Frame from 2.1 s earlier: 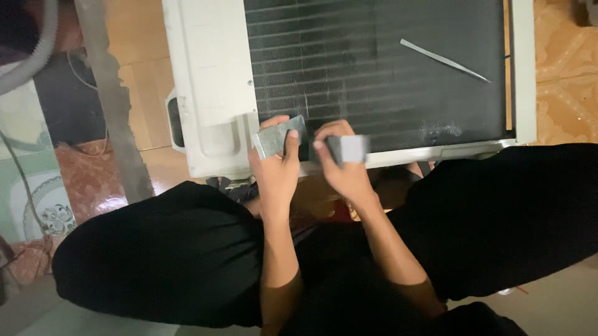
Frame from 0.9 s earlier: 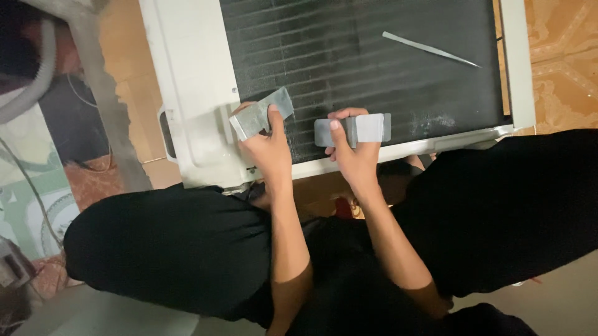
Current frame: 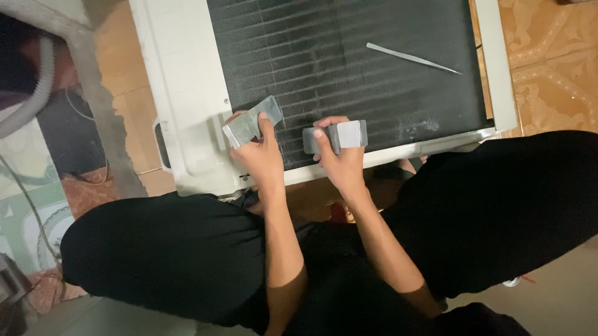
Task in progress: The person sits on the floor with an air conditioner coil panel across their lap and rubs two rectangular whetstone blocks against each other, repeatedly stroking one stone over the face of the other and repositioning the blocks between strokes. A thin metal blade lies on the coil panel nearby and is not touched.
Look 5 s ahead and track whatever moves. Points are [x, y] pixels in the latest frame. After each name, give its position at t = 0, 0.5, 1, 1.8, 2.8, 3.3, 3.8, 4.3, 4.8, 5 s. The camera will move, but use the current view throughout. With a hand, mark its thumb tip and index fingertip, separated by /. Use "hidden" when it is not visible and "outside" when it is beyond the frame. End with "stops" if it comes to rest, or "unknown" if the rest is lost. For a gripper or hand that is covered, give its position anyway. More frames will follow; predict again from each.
greenish-gray metal plate: [252, 121] [254, 121] [256, 120] [255, 120] [254, 119] [255, 119] [249, 117] [248, 112] stops
gray plate with white band: [335, 137] [334, 137] [334, 137] [332, 137] [330, 137] [329, 137] [316, 89] [312, 99] stops
left hand: [261, 106]/[246, 113] [263, 106]/[248, 109] [262, 111]/[255, 112] [262, 110]/[253, 109] [259, 109]/[251, 108] [260, 113]/[253, 108] [252, 107]/[251, 106] [255, 108]/[224, 98] [258, 108]/[236, 92] [257, 105]/[255, 99]
right hand: [319, 129]/[321, 128] [317, 131]/[319, 128] [317, 131]/[318, 128] [315, 130]/[317, 127] [314, 130]/[315, 127] [313, 128]/[315, 127] [307, 88]/[299, 83] [298, 101]/[296, 91] stops

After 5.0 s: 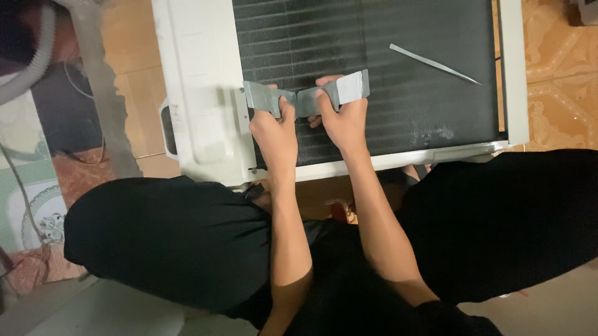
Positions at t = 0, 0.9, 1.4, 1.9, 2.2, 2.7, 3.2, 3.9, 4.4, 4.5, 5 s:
greenish-gray metal plate: [269, 100] [274, 98] [276, 100] [277, 100] [277, 100] [279, 96] stops
left hand: [278, 96]/[277, 89] [282, 91]/[289, 110] [281, 94]/[289, 109] [282, 95]/[289, 122] [282, 95]/[288, 121] [287, 100]/[277, 102] [296, 113]/[278, 89] [296, 120]/[294, 89] stops
right hand: [321, 92]/[316, 86] [322, 99]/[318, 91] [321, 105]/[316, 97] [321, 106]/[314, 100] [321, 105]/[314, 98] [319, 107]/[315, 99] [307, 110]/[307, 97] stops

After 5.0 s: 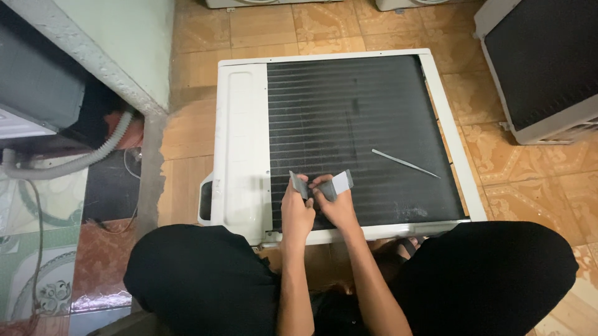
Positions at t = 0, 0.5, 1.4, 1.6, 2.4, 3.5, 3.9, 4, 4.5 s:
greenish-gray metal plate: [299, 184] [300, 192] [307, 193] [308, 192] [310, 196] [315, 216] stops
gray plate with white band: [333, 186] [363, 184] [359, 185] [359, 184] [360, 188] [368, 216] stops
left hand: [310, 200]/[307, 181] [315, 199]/[309, 182] [327, 200]/[316, 182] [328, 200]/[317, 183] [330, 203]/[321, 186] [335, 223]/[327, 206] stops
right hand: [315, 193]/[313, 185] [340, 183]/[341, 178] [342, 185]/[342, 181] [342, 185]/[341, 180] [340, 185]/[342, 182] [351, 217]/[353, 210] stops

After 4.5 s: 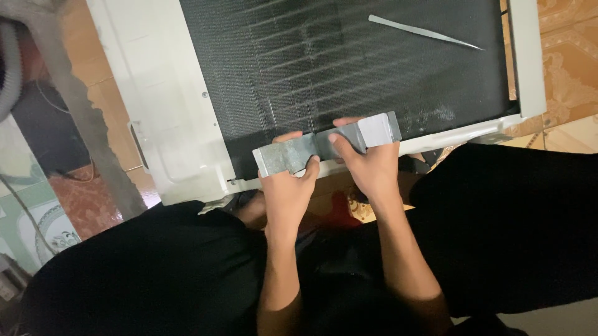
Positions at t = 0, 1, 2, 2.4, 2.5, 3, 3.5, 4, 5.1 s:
greenish-gray metal plate: [286, 155] [291, 156] [289, 155] [288, 155] [288, 155] [288, 151] [288, 148] [284, 140] [282, 129]
gray plate with white band: [358, 136] [356, 136] [355, 138] [352, 139] [350, 138] [349, 137] [350, 132] [352, 125] [350, 110]
left hand: [314, 158]/[303, 135] [317, 160]/[303, 138] [314, 155]/[303, 136] [313, 151]/[303, 135] [313, 150]/[302, 134] [312, 146]/[301, 132] [312, 140]/[302, 130] [311, 135]/[301, 124] [307, 120]/[296, 111]
right hand: [334, 140]/[338, 131] [337, 139]/[337, 130] [336, 141]/[334, 132] [332, 138]/[331, 131] [332, 137]/[331, 131] [331, 134]/[332, 131] [331, 129]/[333, 125] [332, 122]/[333, 118] [333, 109]/[335, 107]

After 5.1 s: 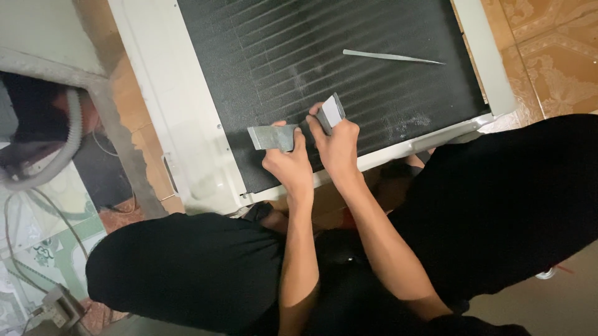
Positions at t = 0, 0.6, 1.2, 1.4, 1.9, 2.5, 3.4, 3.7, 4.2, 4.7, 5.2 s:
greenish-gray metal plate: [274, 137] [272, 137] [271, 137] [264, 145] [230, 157] [266, 153] [270, 154] stops
gray plate with white band: [326, 116] [325, 111] [317, 96] [329, 69] [394, 139] [380, 114] [405, 117] [399, 131] [388, 131] [378, 131] [375, 131]
left hand: [295, 129]/[284, 122] [292, 125]/[281, 120] [290, 124]/[280, 120] [285, 133]/[271, 128] [253, 143]/[237, 137] [284, 143]/[272, 138] [293, 143]/[277, 140] stops
right hand: [312, 116]/[313, 114] [310, 111]/[311, 110] [303, 93]/[304, 92] [309, 69]/[315, 57] [368, 132]/[387, 107] [378, 108]/[374, 92] [402, 112]/[412, 91] [396, 127]/[430, 98] [385, 126]/[412, 94] [366, 120]/[360, 116] [363, 120]/[358, 117]

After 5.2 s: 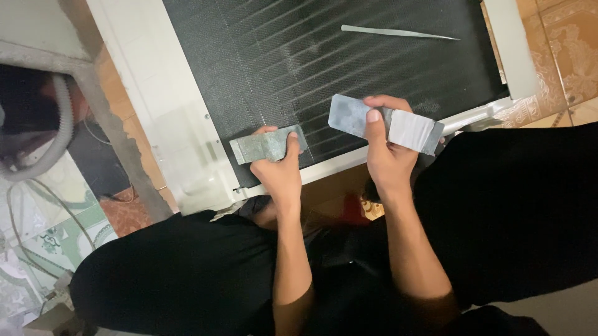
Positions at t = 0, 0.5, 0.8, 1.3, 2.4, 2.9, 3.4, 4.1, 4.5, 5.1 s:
greenish-gray metal plate: [268, 146] [267, 143] [267, 141] [264, 144] [266, 147] [270, 144] [301, 140] [303, 138] [250, 94] [256, 93]
gray plate with white band: [386, 124] [382, 125] [380, 124] [397, 118] [389, 98] [377, 111] [373, 113] [386, 116] [376, 53] [340, 50]
left hand: [290, 135]/[277, 130] [288, 130]/[276, 124] [287, 128]/[276, 122] [282, 131]/[269, 126] [300, 135]/[275, 133] [303, 130]/[276, 126] [339, 144]/[309, 114] [337, 149]/[321, 122] [282, 95]/[264, 76] [284, 86]/[267, 73]
right hand: [372, 112]/[366, 107] [370, 113]/[365, 108] [367, 116]/[361, 109] [386, 105]/[385, 87] [373, 113]/[388, 93] [366, 116]/[370, 101] [362, 119]/[363, 106] [359, 116]/[359, 104] [327, 71]/[340, 48] [312, 54]/[320, 43]

